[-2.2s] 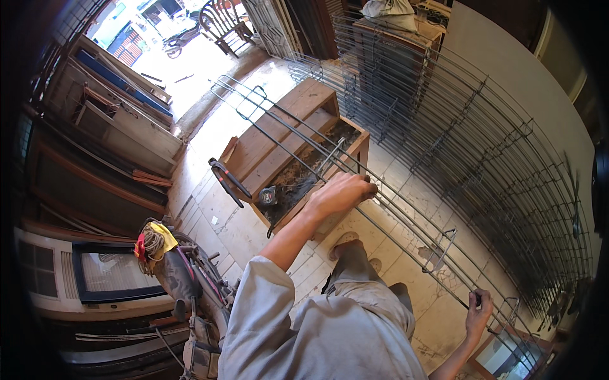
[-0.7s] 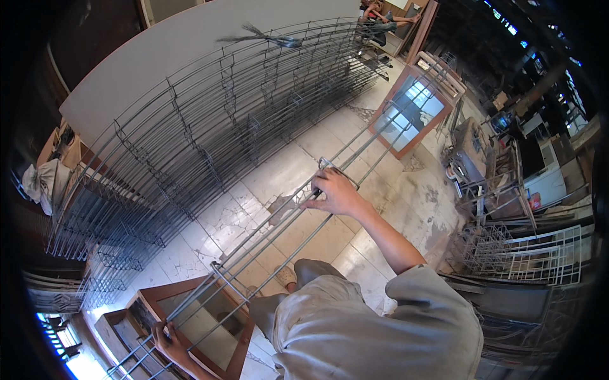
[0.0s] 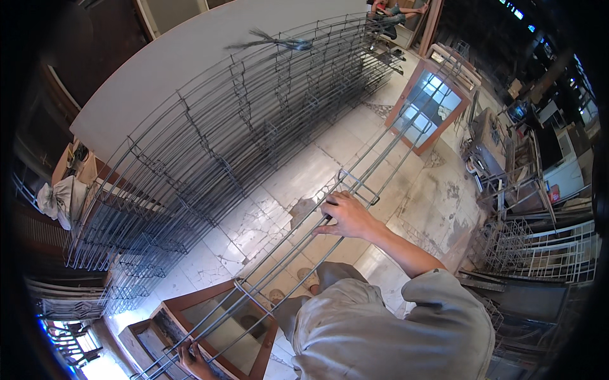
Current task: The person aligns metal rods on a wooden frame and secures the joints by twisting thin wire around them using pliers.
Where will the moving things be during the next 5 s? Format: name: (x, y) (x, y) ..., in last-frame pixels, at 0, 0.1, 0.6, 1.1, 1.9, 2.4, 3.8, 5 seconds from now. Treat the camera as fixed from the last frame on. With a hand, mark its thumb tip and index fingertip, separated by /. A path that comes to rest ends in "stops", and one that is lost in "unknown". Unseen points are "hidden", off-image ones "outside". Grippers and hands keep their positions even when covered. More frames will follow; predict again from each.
long steel rod cage with stirrups: (290, 247) (292, 246) (291, 242) (296, 240) (295, 242) (297, 242) (303, 246) (285, 262)
long steel rod with hooked end: (287, 241) (290, 240) (286, 239) (294, 237) (305, 275) (303, 264) (313, 255) (292, 275)
left hand: (194, 344)/(189, 341) (194, 343)/(190, 341) (183, 339)/(178, 337) (188, 337)/(184, 335) (214, 355)/(211, 354) (214, 350)/(208, 351) (214, 350)/(213, 349) (210, 350)/(204, 347)
right hand: (316, 233)/(326, 213) (318, 234)/(326, 212) (335, 220)/(341, 199) (348, 236)/(354, 221) (339, 242)/(351, 230) (349, 199)/(353, 202) (394, 128)/(396, 125) (401, 145)/(400, 136)

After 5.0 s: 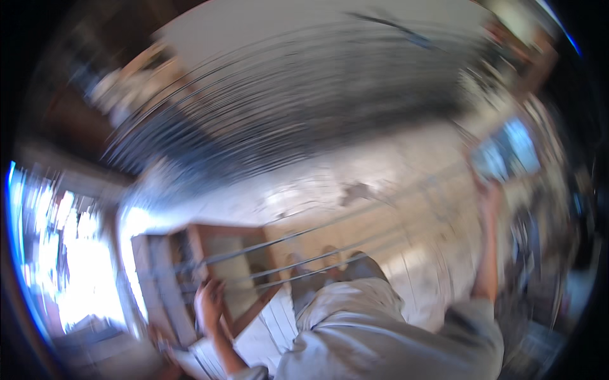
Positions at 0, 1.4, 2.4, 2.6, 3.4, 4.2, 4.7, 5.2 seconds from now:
long steel rod cage with stirrups: (333, 237) (172, 279) stops
long steel rod with hooked end: (338, 253) hidden hidden (189, 268) stops
thin tie wire strands: hidden outside (153, 354) (142, 342) (126, 325) (123, 320) (119, 314) (105, 297)
left hand: (223, 283)/(218, 278) outside (154, 357)/(153, 350) (144, 348)/(145, 341) (129, 329)/(130, 327) (126, 324)/(128, 322) (122, 317)/(125, 319) (106, 297)/(112, 306)
right hand: (485, 189)/(487, 182) outside (192, 366)/(202, 370) (178, 363)/(187, 366) (170, 360)/(174, 361) (174, 354)/(177, 356) (166, 351)/(171, 353) (150, 340)/(160, 344)

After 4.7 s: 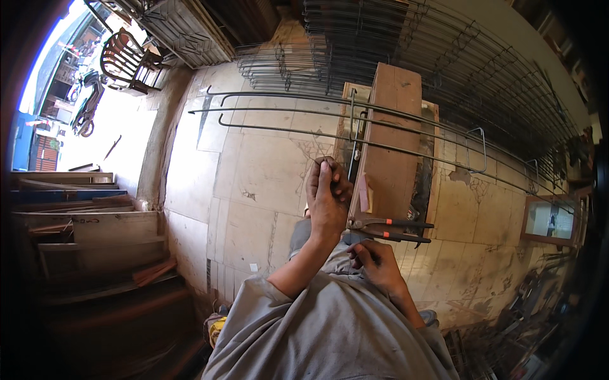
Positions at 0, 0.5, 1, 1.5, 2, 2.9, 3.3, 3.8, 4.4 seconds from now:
long steel rod with hooked end: (450, 141) (450, 141) (450, 141) (450, 141) (450, 141) (438, 150) (449, 171) (446, 174) (439, 165)
thin tie wire strands: (318, 155) (267, 118) (250, 110) (237, 98) (247, 110) (282, 120) hidden hidden hidden
left hand: (324, 162)/(331, 168) (269, 120)/(276, 140) (248, 113)/(248, 131) (237, 104)/(233, 121) (245, 113)/(247, 135) (274, 124)/(277, 124) (319, 144)/(322, 140) (232, 135)/(235, 110) (198, 126)/(206, 122)
right hand: (357, 247)/(351, 252) (326, 225)/(327, 235) (322, 230)/(325, 237) (312, 249)/(318, 242) (307, 220)/(316, 197) (374, 184)/(367, 181) (333, 145)/(337, 131) (323, 146)/(334, 141) (321, 141)/(331, 143)

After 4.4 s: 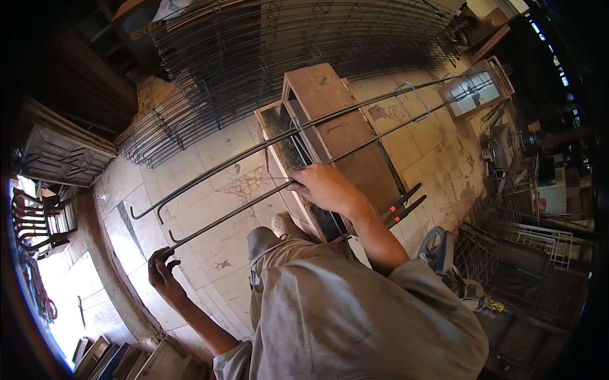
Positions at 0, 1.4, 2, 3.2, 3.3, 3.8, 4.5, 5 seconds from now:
left hand: (157, 260)/(158, 247) (171, 230)/(182, 238) (175, 228)/(183, 236) (173, 245)/(177, 240) stops
right hand: (291, 188)/(299, 183) (368, 153)/(367, 142) (359, 148)/(358, 142) (359, 153)/(357, 147) stops

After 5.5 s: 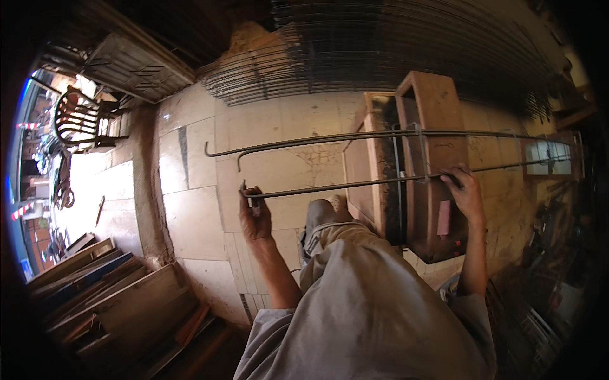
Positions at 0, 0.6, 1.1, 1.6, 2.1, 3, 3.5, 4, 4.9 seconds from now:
thin tie wire strands: hidden hidden hidden hidden (432, 168) hidden hidden (422, 181) (418, 181)
small metal wire-twisting pliers: hidden hidden hidden hidden hidden hidden (418, 238) (431, 221) (425, 204)
left hand: (237, 195)/(242, 186) (234, 197)/(236, 187) (402, 188)/(392, 169) (421, 184)/(406, 183) (424, 182)/(408, 179) (422, 182)/(408, 175) (423, 181)/(408, 176) (422, 181)/(407, 175) (414, 178)/(409, 173)
right hand: (445, 178)/(446, 170) (443, 178)/(444, 172) (450, 181)/(450, 172) (453, 182)/(453, 174) (456, 176)/(454, 169) (473, 216)/(472, 209) (418, 238)/(420, 233) (428, 221)/(434, 204) (428, 205)/(428, 195)

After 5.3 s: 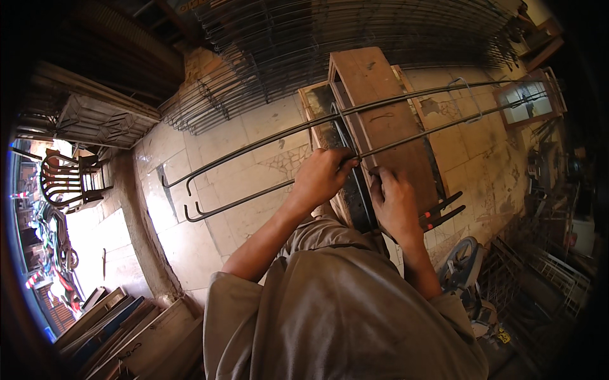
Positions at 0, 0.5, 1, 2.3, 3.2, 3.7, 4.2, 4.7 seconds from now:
right hand: (378, 181)/(376, 171) (374, 183)/(369, 164) (373, 182)/(372, 167) (375, 180)/(373, 164) (375, 179)/(376, 168) (374, 182)/(380, 168) (377, 173)/(377, 157) (371, 180)/(370, 163)

